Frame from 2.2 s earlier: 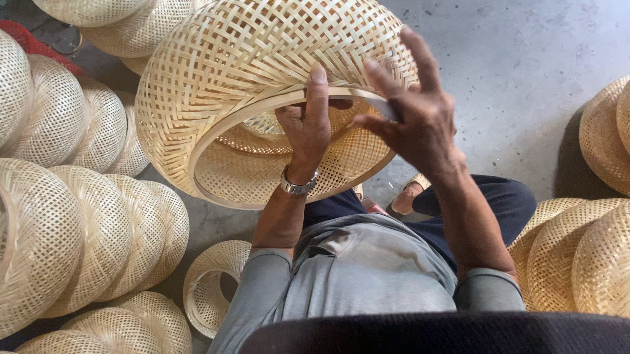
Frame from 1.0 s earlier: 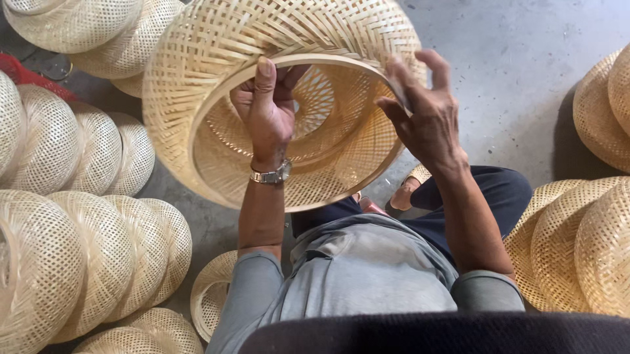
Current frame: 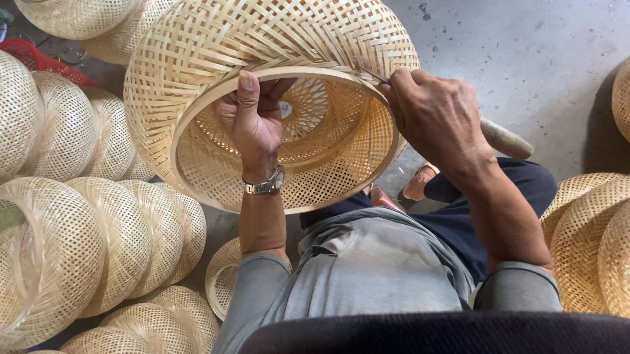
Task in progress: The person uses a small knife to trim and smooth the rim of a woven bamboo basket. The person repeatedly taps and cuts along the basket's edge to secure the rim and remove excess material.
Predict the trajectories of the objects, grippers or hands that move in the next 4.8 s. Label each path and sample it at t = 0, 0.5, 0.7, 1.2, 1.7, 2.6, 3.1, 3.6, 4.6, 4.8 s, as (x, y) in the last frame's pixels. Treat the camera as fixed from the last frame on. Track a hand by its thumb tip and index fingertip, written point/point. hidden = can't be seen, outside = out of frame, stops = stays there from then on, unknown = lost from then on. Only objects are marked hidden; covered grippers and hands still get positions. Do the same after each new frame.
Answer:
round woven bamboo basket: (269, 96) (268, 98) (266, 99) (260, 105) (261, 104) (266, 96) (287, 97) (325, 97) (336, 99) (332, 99)
small knife with wooden handle: (433, 106) (410, 107) (406, 102) (413, 90) (445, 70) (426, 107) (408, 138) (430, 166) (488, 148) (470, 142)
left hand: (245, 76)/(253, 63) (243, 79)/(254, 70) (247, 81)/(260, 74) (249, 88)/(261, 75) (239, 89)/(246, 80) (313, 50)/(318, 40) (337, 61)/(338, 48) (402, 95)/(413, 79) (417, 143)/(423, 95) (413, 144)/(419, 99)
right hand: (380, 90)/(405, 99) (377, 84)/(394, 100) (377, 81)/(392, 98) (378, 74)/(391, 96) (394, 75)/(418, 32) (390, 106)/(415, 61) (376, 129)/(413, 97) (403, 159)/(433, 145) (449, 149)/(450, 130) (435, 141)/(431, 125)

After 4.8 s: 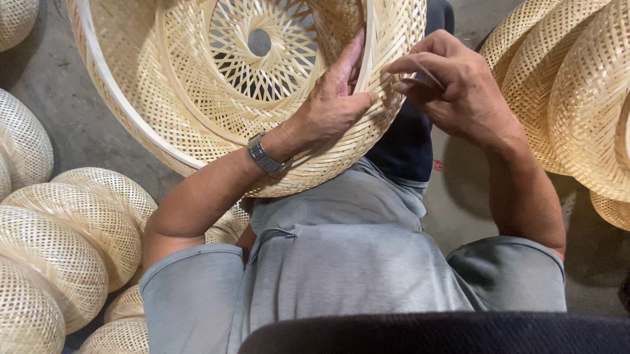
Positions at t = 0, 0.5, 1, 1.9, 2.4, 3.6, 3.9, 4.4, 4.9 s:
round woven bamboo basket: (248, 54) (241, 59) (240, 59) stops
small knife with wooden handle: (441, 87) (423, 76) (429, 80) (416, 69) (414, 69) (418, 71) (410, 108) (419, 73) (406, 119)
right hand: (398, 90)/(390, 70) (383, 90)/(392, 71) (386, 90)/(388, 78) (385, 88)/(391, 71) (380, 86)/(391, 76) (371, 79)/(395, 71) (376, 85)/(384, 74) (374, 78)/(391, 72) (371, 116)/(386, 69)

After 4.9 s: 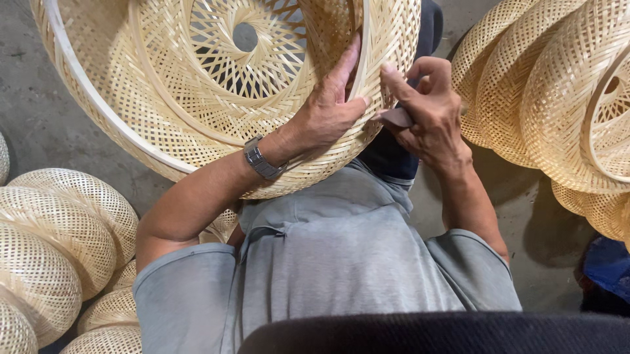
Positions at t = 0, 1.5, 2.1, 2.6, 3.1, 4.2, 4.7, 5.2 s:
round woven bamboo basket: (228, 53) (232, 49) (223, 44) (207, 45) (198, 42) (94, 68) (81, 89) (85, 81)
small knife with wooden handle: (404, 119) (429, 84) (434, 68) (452, 53) (463, 50) (425, 79) (412, 74) (390, 75)
left hand: (366, 99)/(362, 26) (370, 90)/(365, 28) (372, 87)/(367, 24) (327, 24)/outside (354, 26)/outside outside (171, 10)/outside (230, 31)/outside
right hand: (368, 115)/(384, 67) (387, 58)/(393, 36) (387, 47)/(402, 9) (384, 54)/outside (388, 58)/outside (414, 74)/(405, 68) (360, 46)/(377, 47) (340, 56)/(344, 38)

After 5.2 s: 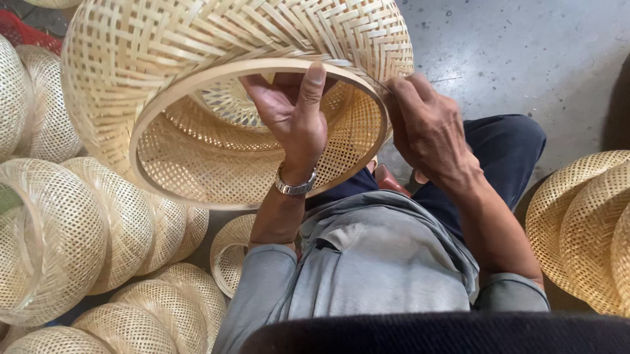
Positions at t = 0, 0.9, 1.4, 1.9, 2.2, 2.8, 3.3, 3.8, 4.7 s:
small knife with wooden handle: (418, 116) (422, 101) (407, 93) (408, 84) (407, 78) (397, 94) (400, 106) (395, 104) (394, 88)
left hand: (317, 72)/(254, 44) (314, 77)/(245, 58) (314, 77)/(246, 57) (315, 80)/(252, 57) (312, 82)/(244, 60) (333, 84)/(272, 57) (333, 82)/(287, 60) (322, 82)/(281, 59) (326, 75)/(289, 56)
right hand: (383, 100)/(388, 89) (388, 86)/(399, 87) (386, 87)/(399, 94) (384, 82)/(392, 95) (382, 81)/(395, 94) (377, 99)/(396, 105) (382, 111)/(400, 121) (373, 104)/(392, 117) (371, 91)/(390, 112)

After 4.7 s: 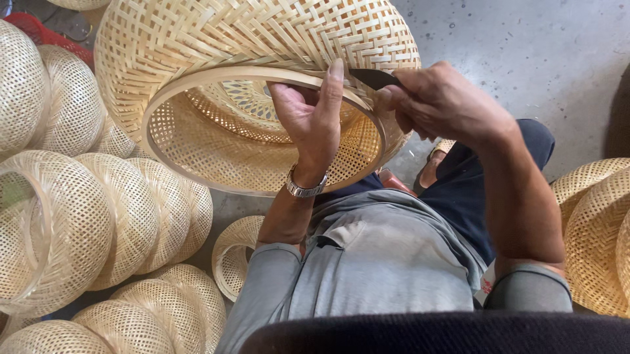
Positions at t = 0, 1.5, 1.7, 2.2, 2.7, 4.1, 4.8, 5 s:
round woven bamboo basket: (256, 81) (267, 76) (267, 78) (263, 81) (263, 82) (248, 88) (246, 94) (246, 94)
small knife with wooden handle: (406, 87) (403, 117) (409, 119) (404, 120) (419, 118) (423, 121) (397, 99) (397, 99)
left hand: (337, 72)/(302, 52) (340, 71)/(304, 50) (343, 71)/(309, 54) (346, 65)/(311, 48) (343, 68)/(306, 48) (331, 61)/(297, 50) stops
right hand: (382, 88)/(400, 111) (380, 119)/(391, 129) (381, 106)/(392, 134) (387, 120)/(397, 129) (379, 117)/(375, 92) (376, 100)/(397, 107) (374, 95)/(386, 106) (373, 95)/(385, 106)

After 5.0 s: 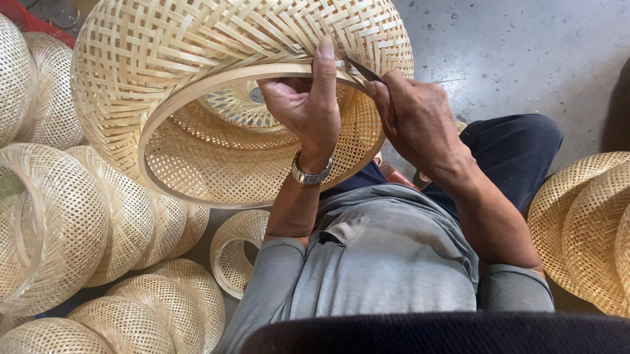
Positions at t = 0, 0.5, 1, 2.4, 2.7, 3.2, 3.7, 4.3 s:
round woven bamboo basket: (241, 87) (251, 84) (257, 79) (251, 81) (251, 82) (252, 83) (249, 89) (245, 92)
small knife with wooden handle: (396, 90) (399, 76) (396, 80) (414, 113) (411, 110) (432, 121) (423, 122) (390, 88)
left hand: (324, 52)/(295, 44) (324, 51)/(297, 45) (333, 63)/(288, 50) (335, 80)/(272, 62) (339, 84)/(276, 63) (337, 88)/(285, 69) (337, 88)/(284, 73) (336, 87)/(281, 73)
right hand: (372, 86)/(383, 98) (379, 73)/(389, 99) (373, 77)/(390, 91) (367, 110)/(367, 77) (365, 101)/(374, 72) (390, 107)/(409, 110) (372, 107)/(394, 110) (354, 85)/(380, 43)

